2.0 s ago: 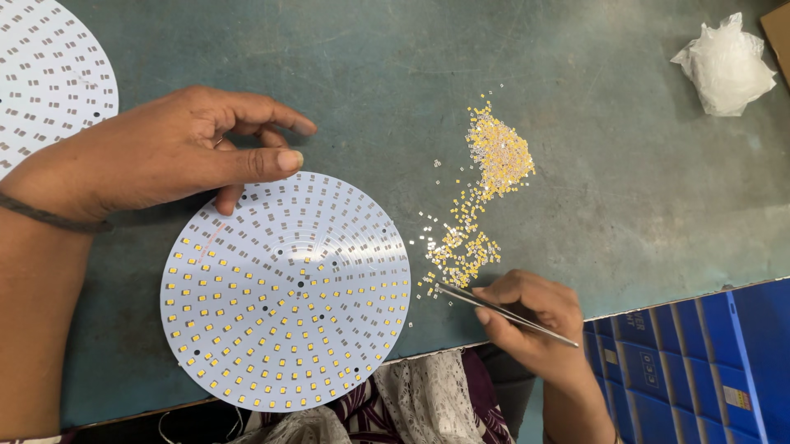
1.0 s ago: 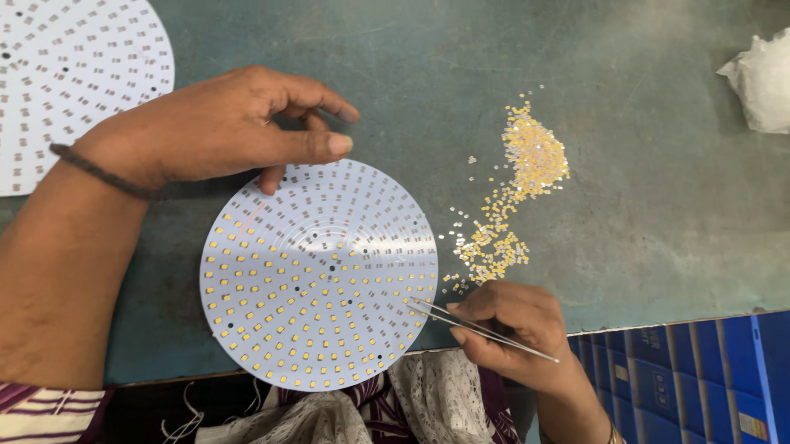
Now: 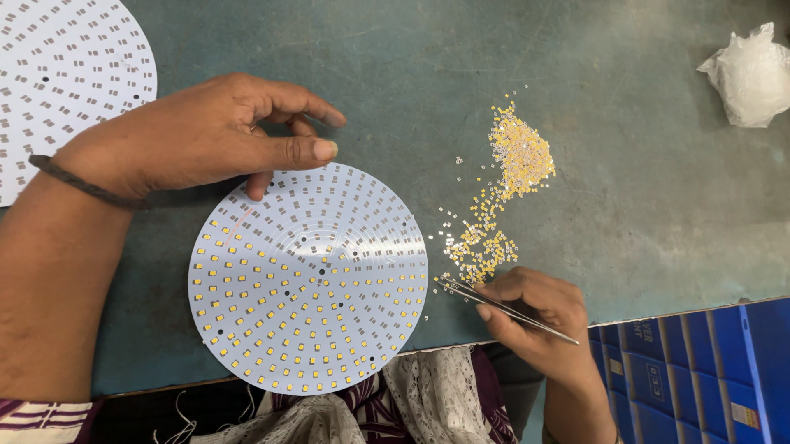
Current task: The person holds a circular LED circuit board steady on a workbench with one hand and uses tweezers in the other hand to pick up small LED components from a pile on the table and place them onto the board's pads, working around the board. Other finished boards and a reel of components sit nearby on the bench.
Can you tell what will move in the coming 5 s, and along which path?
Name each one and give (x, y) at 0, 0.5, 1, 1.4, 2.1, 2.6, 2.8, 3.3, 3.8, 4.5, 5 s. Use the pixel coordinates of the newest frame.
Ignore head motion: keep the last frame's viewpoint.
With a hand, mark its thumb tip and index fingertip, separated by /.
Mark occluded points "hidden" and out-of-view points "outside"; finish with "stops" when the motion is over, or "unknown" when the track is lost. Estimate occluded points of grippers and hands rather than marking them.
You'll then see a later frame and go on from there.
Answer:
metal tweezers: (510, 312) (482, 334) (468, 351) (524, 332) (504, 330) (446, 322) (445, 317) (513, 313) (504, 308) (512, 306) (510, 307)
round white circuit board with yellow LEDs: (310, 277) (309, 277) (313, 275) (303, 280) (294, 278) (312, 270) (310, 270) (295, 276) (293, 276) (301, 274) (303, 273)
left hand: (328, 159)/(335, 132) (329, 155)/(338, 133) (332, 157)/(343, 128) (320, 159)/(330, 135) (305, 158)/(318, 131) (326, 153)/(336, 125) (328, 152)/(335, 125) (310, 154)/(322, 131) (310, 155)/(320, 131) (320, 156)/(328, 132) (321, 157)/(329, 126)
right hand: (479, 306)/(491, 299) (454, 333)/(466, 322) (435, 339)/(453, 335) (491, 313)/(506, 313) (472, 315)/(494, 320) (416, 317)/(428, 306) (419, 315)/(428, 302) (483, 300)/(495, 298) (473, 300)/(485, 288) (483, 295)/(493, 289) (481, 294)/(485, 286)

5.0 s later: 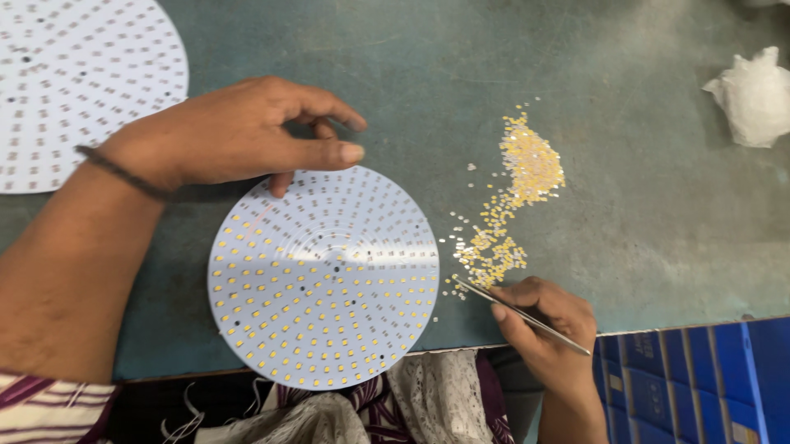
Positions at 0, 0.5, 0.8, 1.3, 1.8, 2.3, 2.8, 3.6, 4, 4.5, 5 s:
metal tweezers: (525, 317) (446, 334) (469, 338) (501, 327) (456, 353) (519, 335) (518, 333) (511, 340) (472, 373) (512, 373) (517, 354)
round white circuit board with yellow LEDs: (325, 275) (330, 272) (326, 273) (314, 278) (323, 274) (316, 277) (311, 277) (322, 273) (322, 275) (312, 278) (294, 278)
left hand: (349, 163)/(355, 133) (358, 158)/(360, 129) (350, 161)/(355, 133) (336, 163)/(343, 138) (346, 161)/(352, 133) (338, 163)/(346, 137) (333, 162)/(341, 132) (345, 160)/(351, 135) (346, 163)/(354, 134) (333, 163)/(343, 137) (305, 159)/(317, 132)
right hand: (495, 303)/(500, 295) (413, 321)/(432, 318) (438, 326)/(450, 320) (473, 315)/(491, 314) (425, 340)/(448, 337) (489, 313)/(500, 314) (488, 312)/(502, 314) (480, 325)/(497, 327) (441, 356)/(463, 360) (481, 348)/(499, 346) (491, 333)/(512, 335)

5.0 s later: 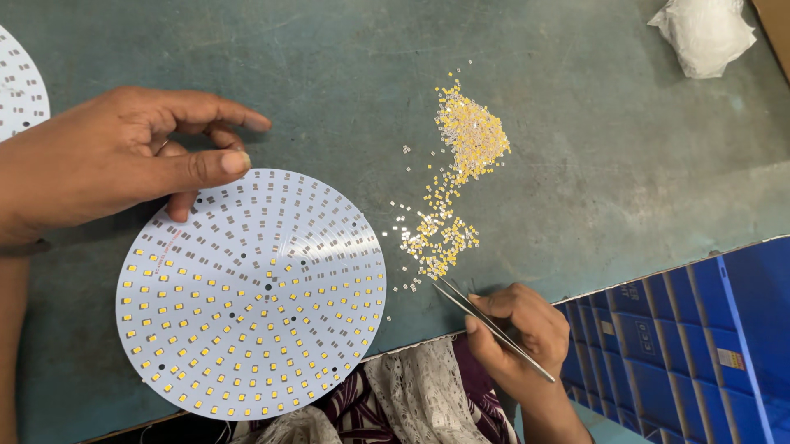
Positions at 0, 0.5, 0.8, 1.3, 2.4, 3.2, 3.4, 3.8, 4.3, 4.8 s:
metal tweezers: (495, 329) (494, 328) (462, 349) (439, 356) (478, 319) (480, 317) (425, 346) (419, 338) (485, 310) (483, 319)
round white circuit board with yellow LEDs: (253, 294) (254, 290) (274, 278) (288, 272) (262, 285) (273, 279) (284, 273) (287, 271) (276, 273) (278, 272)
left hand: (239, 167)/(252, 135) (241, 163)/(260, 133) (267, 154)/(280, 126) (287, 148)/(296, 115) (252, 160)/(270, 130) (268, 155)/(281, 126) (281, 151)/(289, 121) (284, 149)/(292, 118) (271, 148)/(281, 120) (276, 148)/(288, 119)
right hand: (466, 313)/(488, 312) (466, 313)/(488, 310) (434, 331)/(454, 332) (408, 338)/(427, 334) (448, 304)/(470, 303) (445, 300)/(462, 298) (395, 330)/(413, 325) (391, 331)/(409, 322) (455, 294)/(474, 296) (451, 299)/(469, 301)

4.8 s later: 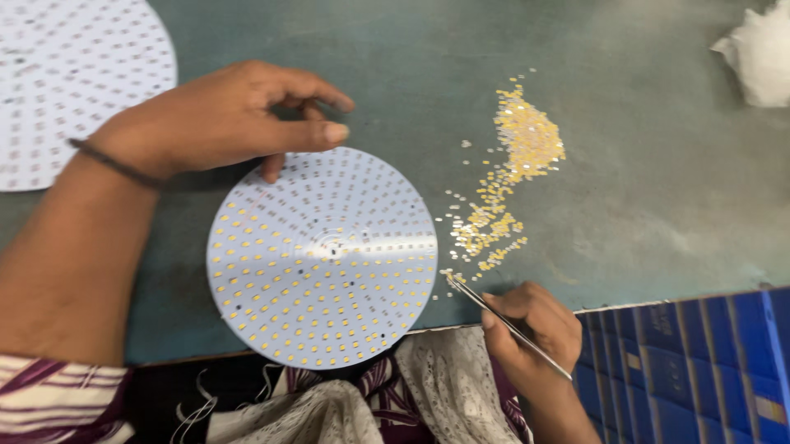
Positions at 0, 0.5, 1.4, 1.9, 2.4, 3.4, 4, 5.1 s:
metal tweezers: (512, 329) (443, 355) (512, 321) (508, 325) (468, 366) (516, 335) (426, 357) (504, 334)
right hand: (482, 306)/(499, 310) (416, 335)/(432, 329) (486, 301)/(504, 305) (481, 303)/(503, 309) (441, 345)/(456, 340) (488, 314)/(507, 319) (403, 332)/(416, 329) (480, 309)/(504, 318)

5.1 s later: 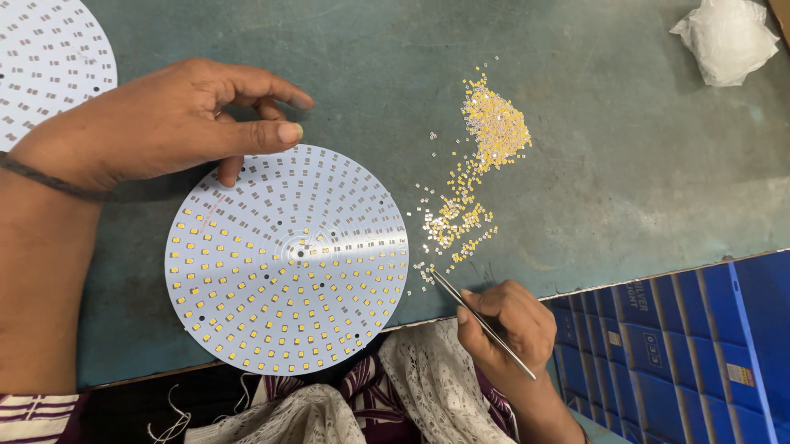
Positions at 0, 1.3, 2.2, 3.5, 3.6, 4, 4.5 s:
metal tweezers: (484, 326) (503, 327) (484, 334) (505, 310) (503, 310) (481, 338) (429, 371)
round white circuit board with yellow LEDs: (288, 259) (279, 261) (295, 252) (275, 259) (275, 259) (288, 255) (302, 249)
left hand: (291, 138)/(303, 112) (282, 141)/(293, 115) (297, 135)/(306, 111) (277, 141)/(293, 113) (278, 141)/(291, 114) (292, 138)/(301, 108) (307, 132)/(314, 103)
right hand: (459, 303)/(483, 311) (482, 305)/(496, 308) (459, 307)/(473, 310) (485, 289)/(495, 284) (481, 288)/(494, 284) (455, 312)/(473, 318) (404, 350)/(416, 345)

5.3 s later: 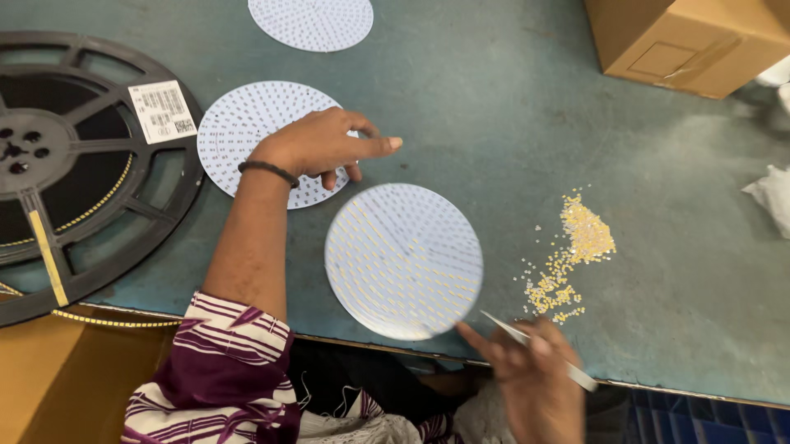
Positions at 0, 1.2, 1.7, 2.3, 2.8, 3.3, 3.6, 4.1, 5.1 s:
metal tweezers: (539, 350) (633, 376) (620, 366) (565, 360) (551, 373) (545, 247) (522, 246) (618, 326) (661, 237)
round white circuit board with yellow LEDs: (404, 260) (421, 275) stops
pile of small yellow LED chips: (584, 238) (584, 238) (584, 238) (584, 238) (584, 238) (569, 233) (562, 242) (569, 231) (568, 223)
right hand: (531, 339)/(525, 351) (639, 368)/(617, 369) (624, 360)/(608, 361) (568, 352)/(560, 363) (543, 368)/(531, 366) (523, 240)/(515, 235) (510, 231)/(490, 215) (606, 319)/(565, 317) (646, 215)/(631, 204)

